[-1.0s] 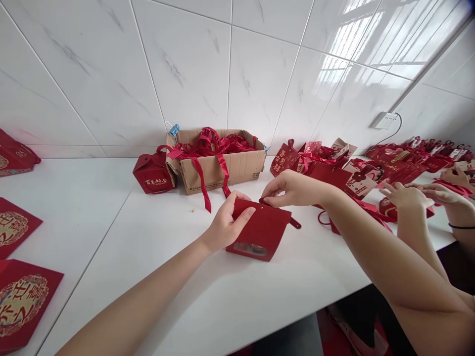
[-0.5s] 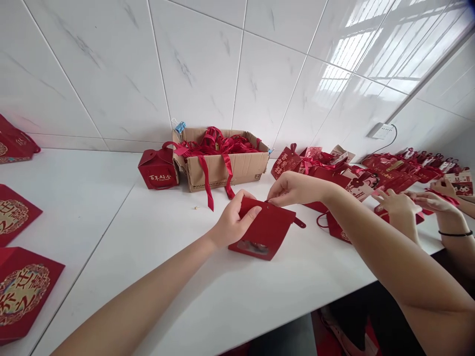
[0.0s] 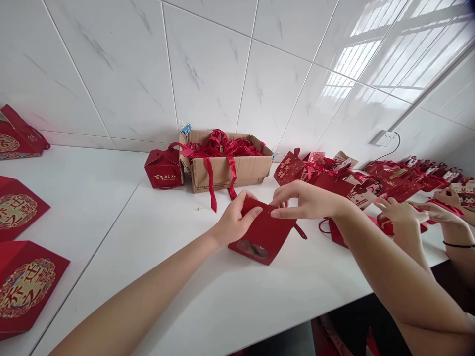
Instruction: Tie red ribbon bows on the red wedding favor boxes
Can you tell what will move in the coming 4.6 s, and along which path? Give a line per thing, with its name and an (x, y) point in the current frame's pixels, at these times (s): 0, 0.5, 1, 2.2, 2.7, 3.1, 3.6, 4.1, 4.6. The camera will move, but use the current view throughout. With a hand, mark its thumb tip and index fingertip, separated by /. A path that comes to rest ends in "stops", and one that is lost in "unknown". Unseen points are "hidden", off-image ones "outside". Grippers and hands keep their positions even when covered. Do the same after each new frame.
red favor box with window and strap handle: (263, 232) (255, 221) (242, 196) (232, 203) (236, 204) (237, 206) (238, 206) (238, 207) (250, 202)
left hand: (264, 206)/(258, 207) (250, 192)/(242, 180) (260, 214)/(271, 218) (258, 194)/(253, 208) (264, 204)/(257, 215) (261, 204)/(264, 198) (262, 205)/(270, 198) (262, 205)/(261, 202) (259, 208)/(263, 204)
right hand: (273, 214)/(276, 219) (266, 198)/(268, 207) (263, 179)/(270, 185) (259, 198)/(259, 205) (265, 202)/(262, 211) (267, 203)/(263, 210) (268, 202)/(265, 210) (267, 202)/(265, 210) (265, 207)/(260, 213)

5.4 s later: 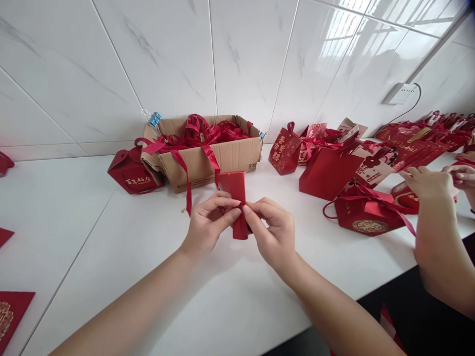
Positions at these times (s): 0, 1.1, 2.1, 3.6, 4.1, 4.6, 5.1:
red favor box with window and strap handle: (233, 201) (227, 203) (229, 201) (233, 240) stops
left hand: (239, 211)/(237, 206) (239, 212)/(241, 204) (237, 208)/(236, 203) (219, 206)/(231, 212) (224, 221)/(233, 225) (233, 219)/(227, 216) (236, 217)/(238, 213)
right hand: (247, 209)/(238, 217) (245, 209)/(239, 216) (244, 208)/(240, 217) (257, 225)/(242, 221) (253, 227)/(245, 225) stops

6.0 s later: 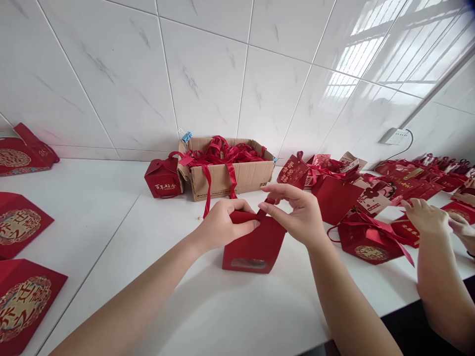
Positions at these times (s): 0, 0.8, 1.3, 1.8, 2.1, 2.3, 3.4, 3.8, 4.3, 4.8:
left hand: (260, 222)/(255, 221) (265, 223)/(259, 223) (267, 224)/(260, 224) (266, 224)/(258, 226) (267, 229)/(258, 230) (268, 228)/(258, 228) (258, 219)/(259, 215) (259, 216)/(256, 208) stops
right hand: (263, 206)/(262, 193) (265, 224)/(262, 209) (266, 224)/(262, 213) (266, 226)/(264, 216) (265, 220)/(264, 221) (266, 220)/(265, 222) (266, 218)/(268, 225) (262, 226)/(270, 227) (266, 224)/(266, 212) (265, 227)/(268, 206)

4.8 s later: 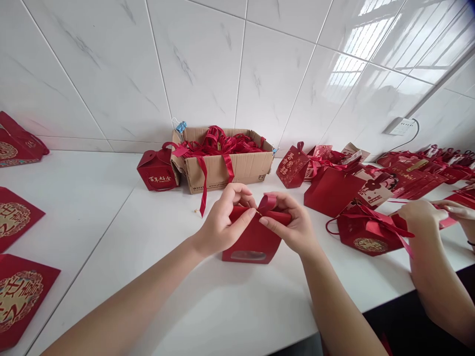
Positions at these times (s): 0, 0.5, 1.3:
right hand: (261, 220)/(264, 199) (260, 221)/(257, 217) (260, 221)/(262, 229)

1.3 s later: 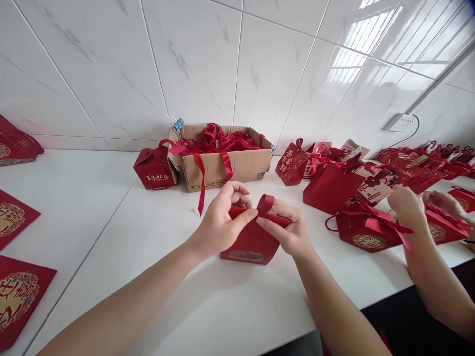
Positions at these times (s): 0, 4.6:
red favor box with window and strap handle: (251, 236) (303, 176)
red favor box with round gold emblem: (12, 219) (94, 197)
left hand: (255, 208)/(249, 198) (94, 205)/(66, 176)
right hand: (259, 219)/(260, 227) (273, 205)/(279, 183)

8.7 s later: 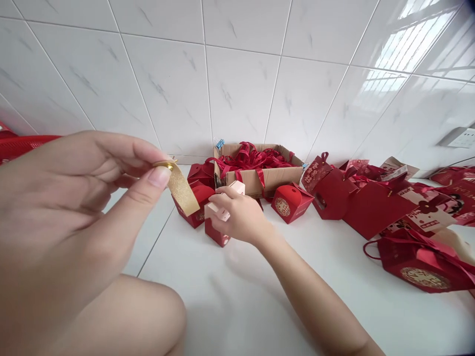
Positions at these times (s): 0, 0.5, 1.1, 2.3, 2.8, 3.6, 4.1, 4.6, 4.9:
pink and red favor box with cartoon couple: (223, 220) (245, 214) (257, 217) (246, 215) (263, 222) (263, 222) (263, 222) (251, 212) (260, 216)
gold strap handle: hidden (230, 192) (278, 188) (287, 194) (301, 227) (304, 226) (280, 219) (268, 217) (268, 210)
right hand: (213, 217)/(209, 206) (271, 195)/(254, 196) (276, 190)/(280, 179) (299, 201)/(300, 206) (314, 229)/(313, 247) (310, 223)/(314, 233) (284, 207)/(287, 208) (266, 213)/(263, 216) (271, 200)/(272, 202)

